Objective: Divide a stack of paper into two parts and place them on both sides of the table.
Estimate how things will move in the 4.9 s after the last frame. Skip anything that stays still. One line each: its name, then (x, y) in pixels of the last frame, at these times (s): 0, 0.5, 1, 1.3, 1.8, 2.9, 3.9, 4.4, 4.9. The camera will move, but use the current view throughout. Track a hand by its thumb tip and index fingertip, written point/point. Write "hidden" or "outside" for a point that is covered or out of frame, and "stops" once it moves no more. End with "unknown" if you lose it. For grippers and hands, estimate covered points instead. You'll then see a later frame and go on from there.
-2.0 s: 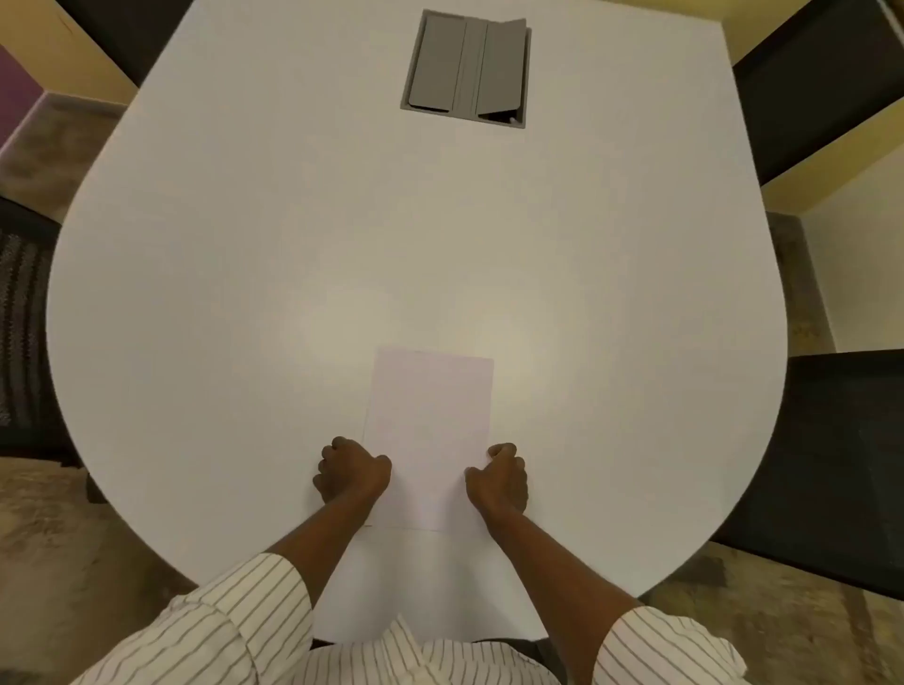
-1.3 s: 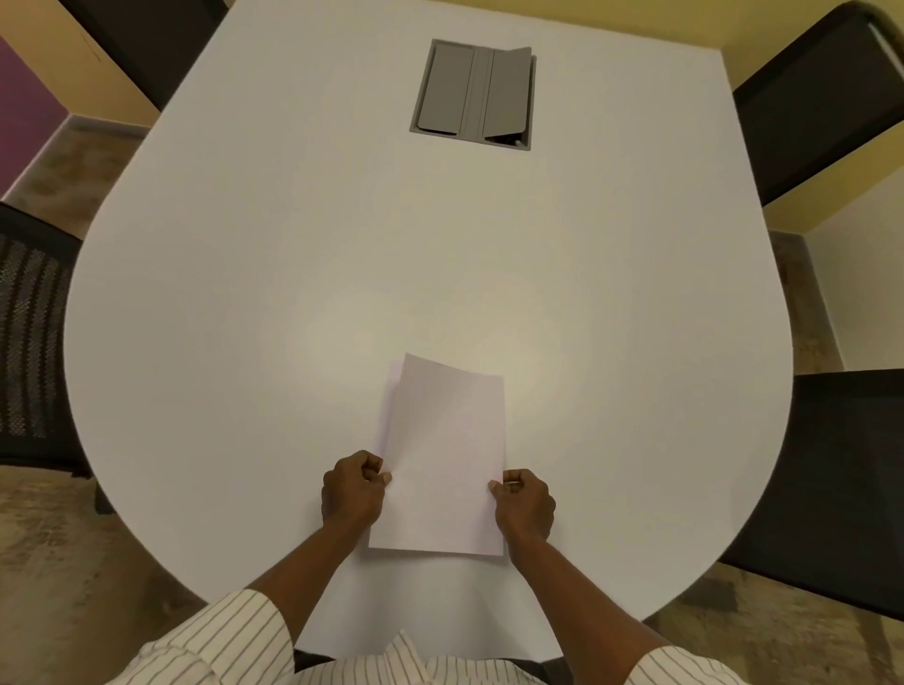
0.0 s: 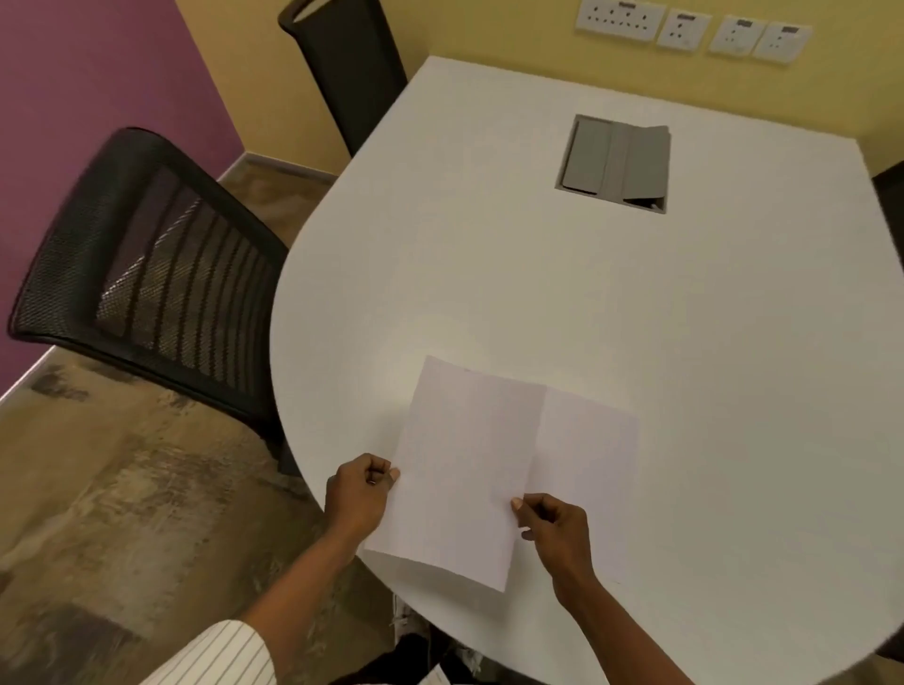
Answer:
white paper sheet: (459, 470) (427, 438) (395, 356) (395, 341) (398, 322) (405, 316) stops
left hand: (395, 469)/(390, 473) (365, 411)/(360, 416) (353, 319)/(348, 321) (365, 301)/(360, 302) (374, 281)/(369, 282) (368, 276)/(374, 271) (468, 386)/(456, 393) (530, 458)/(510, 456) (542, 475)/(508, 473)
right hand: (516, 503)/(513, 503) (475, 477)/(479, 480) (419, 397)/(418, 405) (408, 375)/(406, 382) (397, 359)/(398, 363) (401, 352)/(397, 359) (569, 444)/(567, 449) (626, 491)/(651, 493) (620, 499)/(640, 491)

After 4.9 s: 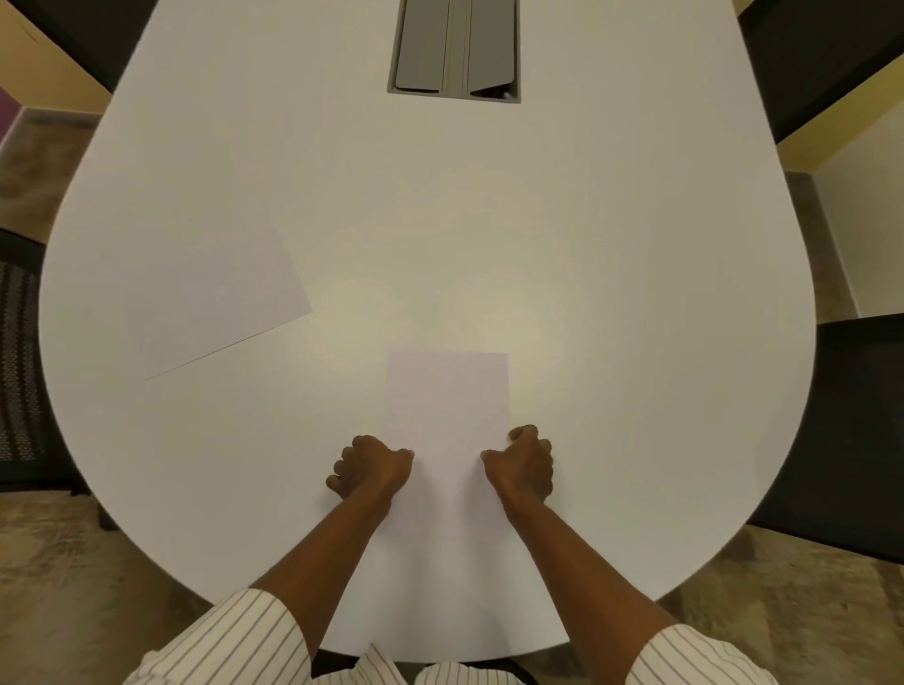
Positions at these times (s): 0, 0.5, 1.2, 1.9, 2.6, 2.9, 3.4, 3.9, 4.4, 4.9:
white paper sheet: (448, 442) (444, 452) (448, 451) (454, 466) (497, 482) (555, 455) (632, 390) (653, 354) (647, 344) (637, 341)
left hand: (406, 454)/(371, 459) (392, 471)/(383, 473) (379, 468)/(381, 465) (387, 486)/(389, 487) (432, 505)/(427, 512) (505, 478)/(501, 487) (612, 419)/(609, 433) (643, 385)/(642, 396) (650, 385)/(648, 393) (651, 387)/(649, 398)
right hand: (492, 455)/(514, 439) (492, 460)/(511, 446) (489, 451)/(510, 448) (520, 465)/(523, 465) (575, 489)/(580, 489) (628, 448)/(631, 448) (692, 358)/(693, 357) (704, 316)/(705, 315) (697, 306)/(703, 307) (688, 304)/(694, 303)

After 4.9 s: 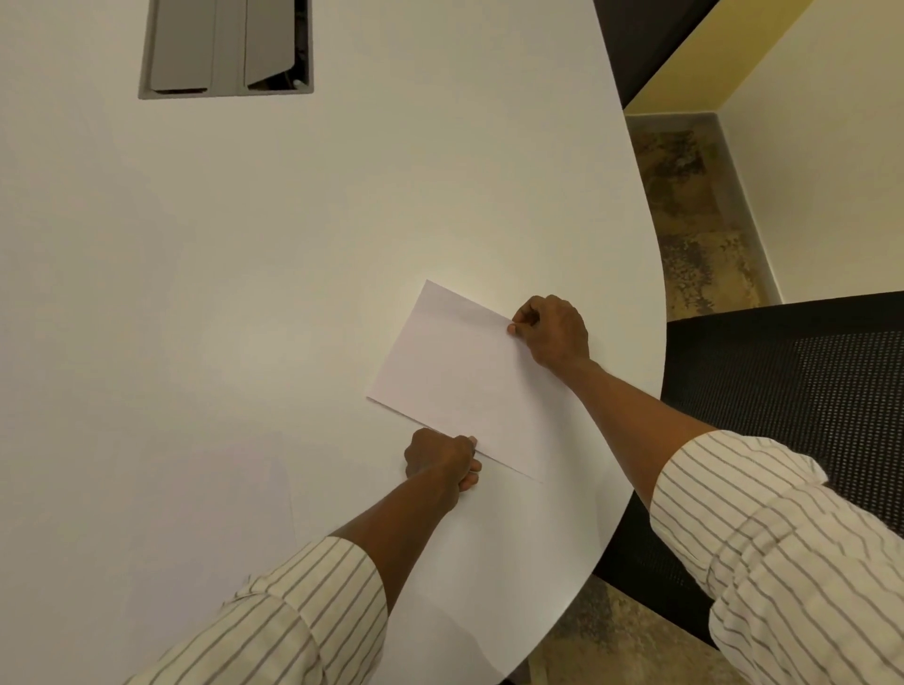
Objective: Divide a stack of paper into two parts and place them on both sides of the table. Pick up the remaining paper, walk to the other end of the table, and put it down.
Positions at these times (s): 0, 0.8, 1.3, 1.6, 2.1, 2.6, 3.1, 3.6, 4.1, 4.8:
white paper sheet: (468, 377) (473, 381) (489, 375) (489, 375) (489, 375) (489, 375) (489, 375) (489, 375) (489, 375) hidden
white paper sheet: (209, 537) (209, 537) (209, 537) (209, 537) (209, 537) (229, 563) (227, 574) (210, 596) outside outside
left hand: (472, 440)/(471, 454) (471, 460)/(451, 468) (294, 528)/(282, 557) (152, 605)/(148, 633) (142, 640)/(105, 639) (124, 653)/(106, 656) (103, 679)/(100, 672) outside outside outside
right hand: (513, 329)/(522, 326) (517, 317)/(529, 322) (371, 458)/(374, 463) (311, 541)/(325, 527) (260, 602)/(304, 559) (253, 614)/(282, 585) (262, 606)/(287, 592) (252, 615)/(261, 609) outside outside

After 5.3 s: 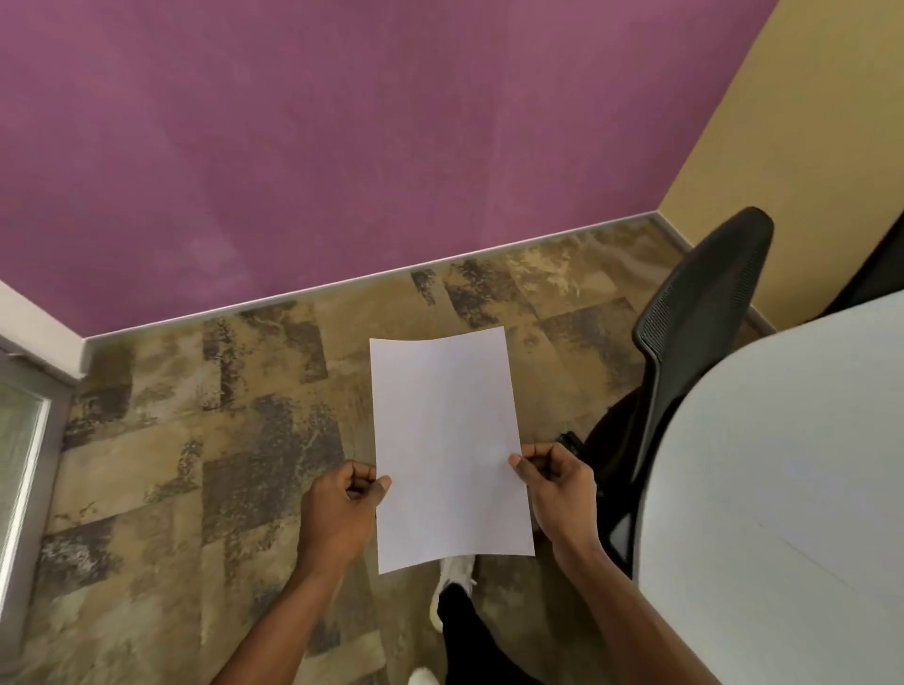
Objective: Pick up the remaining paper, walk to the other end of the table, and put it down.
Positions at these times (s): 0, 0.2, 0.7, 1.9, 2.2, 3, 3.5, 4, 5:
white paper sheet: (449, 449) (442, 386) (462, 268) (615, 159) (671, 155) (845, 158) outside outside outside
left hand: (386, 477)/(381, 482) (383, 406)/(382, 411) (415, 265)/(414, 265) (577, 141)/(574, 137) (636, 135)/(633, 132) (819, 123)/(815, 121) outside outside outside
right hand: (516, 456)/(517, 463) (504, 391)/(504, 394) (499, 290)/(503, 288) (640, 172)/(640, 172) (692, 169)/(692, 168) (843, 176)/(849, 173) outside outside outside

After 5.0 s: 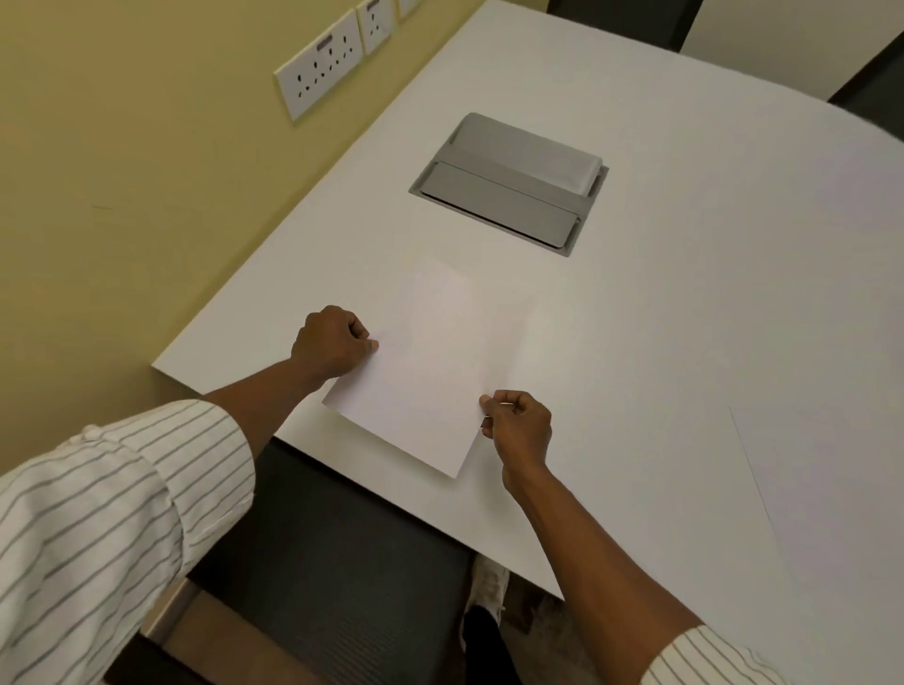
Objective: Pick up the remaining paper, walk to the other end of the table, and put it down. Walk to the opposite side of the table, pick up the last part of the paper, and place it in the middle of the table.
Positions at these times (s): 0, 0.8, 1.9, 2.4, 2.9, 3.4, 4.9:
white paper sheet: (431, 367) (424, 383) (426, 383) (425, 392) stops
left hand: (375, 343)/(364, 345) (374, 370)/(366, 372) (376, 365)/(354, 369) (417, 394)/(397, 395) (537, 450)/(508, 443) outside/(609, 638) outside
right hand: (487, 398)/(493, 399) (465, 409)/(473, 417) (472, 404)/(485, 408) (507, 425)/(511, 433) (574, 480)/(577, 486) outside outside

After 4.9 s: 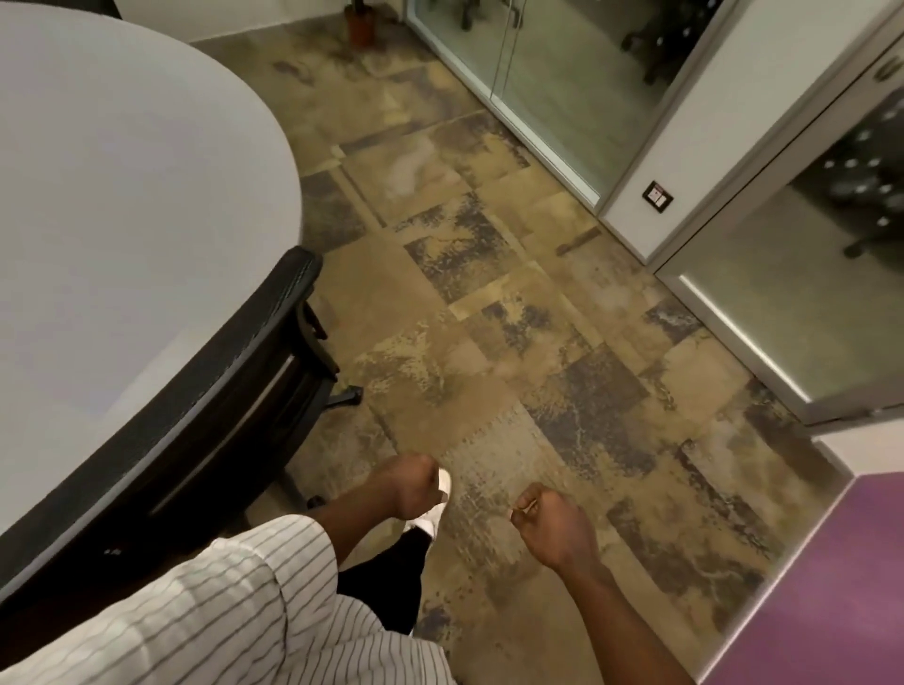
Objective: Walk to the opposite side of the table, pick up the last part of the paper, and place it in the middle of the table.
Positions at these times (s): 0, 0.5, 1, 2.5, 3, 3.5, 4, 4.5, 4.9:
white paper sheet: (163, 146) (163, 146) (163, 146) (163, 146) (163, 146) (163, 146) (158, 142) (165, 138) (158, 113)
left hand: (446, 493)/(425, 494) (467, 353)/(457, 358) (422, 255)/(413, 265) (240, 131)/(249, 144) (198, 123)/(208, 137) (179, 134)/(195, 166) (164, 130)/(186, 165) (177, 131)/(190, 152) (166, 116)/(173, 121)
right hand: (511, 512)/(519, 513) (526, 334)/(533, 334) (465, 208)/(469, 209) (221, 79)/(221, 80) (171, 81)/(165, 84) (163, 100)/(146, 98) (161, 104)/(148, 101) (157, 105)/(151, 100) (155, 84)/(151, 83)

